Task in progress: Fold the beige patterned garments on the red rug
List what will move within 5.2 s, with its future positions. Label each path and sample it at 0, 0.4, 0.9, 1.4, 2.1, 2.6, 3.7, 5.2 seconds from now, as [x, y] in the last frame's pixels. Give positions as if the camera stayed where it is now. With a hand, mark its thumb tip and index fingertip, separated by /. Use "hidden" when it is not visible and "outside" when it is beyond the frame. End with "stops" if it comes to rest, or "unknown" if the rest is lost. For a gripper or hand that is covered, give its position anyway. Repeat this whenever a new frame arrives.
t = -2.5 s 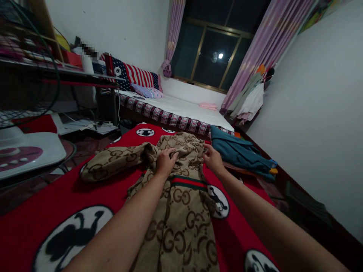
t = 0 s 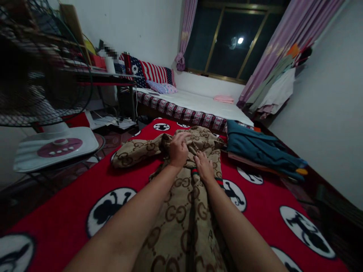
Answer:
beige patterned jacket: [187, 189] [179, 187] [181, 187] [181, 187] [184, 187] [179, 198] [212, 252] [195, 202]

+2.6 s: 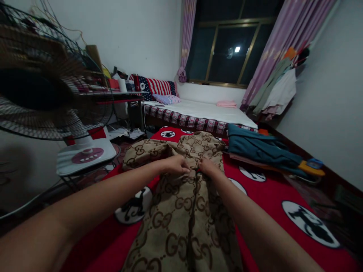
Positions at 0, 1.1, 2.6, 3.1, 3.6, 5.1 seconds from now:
beige patterned jacket: [186, 195] [210, 223] [200, 197] [198, 185] [198, 187] [191, 210]
left hand: [188, 169]/[189, 168] [201, 261]/[208, 258] [199, 177]/[202, 167] [184, 165]/[187, 162] [184, 161]/[183, 159] [154, 206]/[178, 211]

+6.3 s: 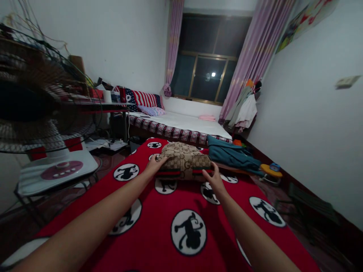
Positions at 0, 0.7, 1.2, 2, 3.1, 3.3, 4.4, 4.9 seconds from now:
beige patterned jacket: [183, 161] [184, 195] [186, 198] [188, 196] [188, 200] [188, 197] [185, 197] [184, 199]
left hand: [169, 157]/[165, 156] [170, 183]/[173, 174] [190, 180]/[188, 169] [195, 181]/[197, 171] [188, 170]/[186, 159] [187, 168]/[183, 157] [140, 201]/[145, 194] [143, 194]/[144, 195]
right hand: [204, 168]/[209, 161] [214, 204]/[213, 203] [201, 183]/[201, 177] [213, 186]/[210, 177] [198, 179]/[203, 172] [201, 177]/[206, 170] [217, 189]/[208, 187] [208, 190]/[202, 191]

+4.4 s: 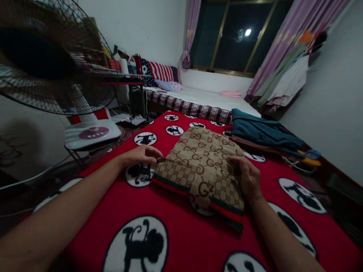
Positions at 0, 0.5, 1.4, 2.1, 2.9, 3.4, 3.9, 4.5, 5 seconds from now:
beige patterned jacket: [203, 166] [202, 167] [202, 163] [199, 161] [203, 166] [202, 165] [216, 163] [248, 129] [226, 183]
left hand: [158, 163]/[162, 158] [161, 157]/[162, 158] [224, 192]/[221, 169] [225, 193]/[221, 169] [191, 153]/[188, 148] [180, 166]/[177, 158] [185, 175]/[195, 167] [228, 144]/[252, 132] [173, 159]/[185, 164]
right hand: [242, 162]/[231, 160] [230, 163]/[222, 163] [236, 159]/[228, 157] [224, 150]/[223, 144] [212, 151]/[209, 148] [215, 143]/[211, 149] unknown

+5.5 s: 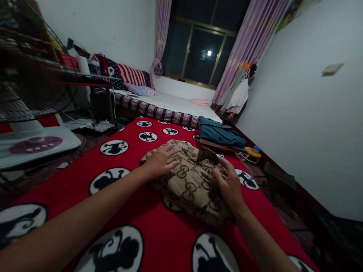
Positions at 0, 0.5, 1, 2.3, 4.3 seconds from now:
left hand: [178, 163]/[181, 154] [184, 157]/[188, 151] [185, 161]/[190, 165] [194, 175]/[196, 174] [168, 163]/[167, 149]
right hand: [215, 169]/[217, 158] [202, 170]/[206, 166] [209, 180]/[202, 177] [209, 161]/[208, 154] [218, 184]/[233, 173]

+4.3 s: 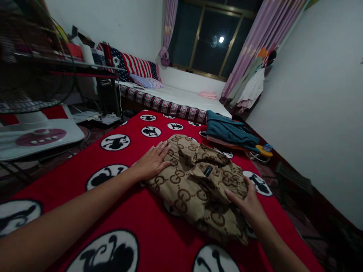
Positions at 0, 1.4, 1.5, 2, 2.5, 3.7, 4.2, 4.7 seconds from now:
beige patterned jacket: [196, 181] [195, 188] [192, 186] [194, 188] [200, 191] [199, 193] [226, 163] [232, 128]
left hand: [170, 162]/[171, 146] [162, 168]/[153, 155] [165, 170]/[156, 154] [166, 183]/[161, 154] [163, 183]/[165, 155] [165, 181]/[161, 152] [183, 159]/[190, 140] [218, 134]/[218, 121]
right hand: [226, 189]/[243, 176] [223, 170]/[224, 153] [216, 171]/[217, 155] [219, 165]/[233, 158] [229, 186]/[233, 168] [233, 190]/[239, 173] [265, 174]/[278, 153] [240, 121]/[245, 116]

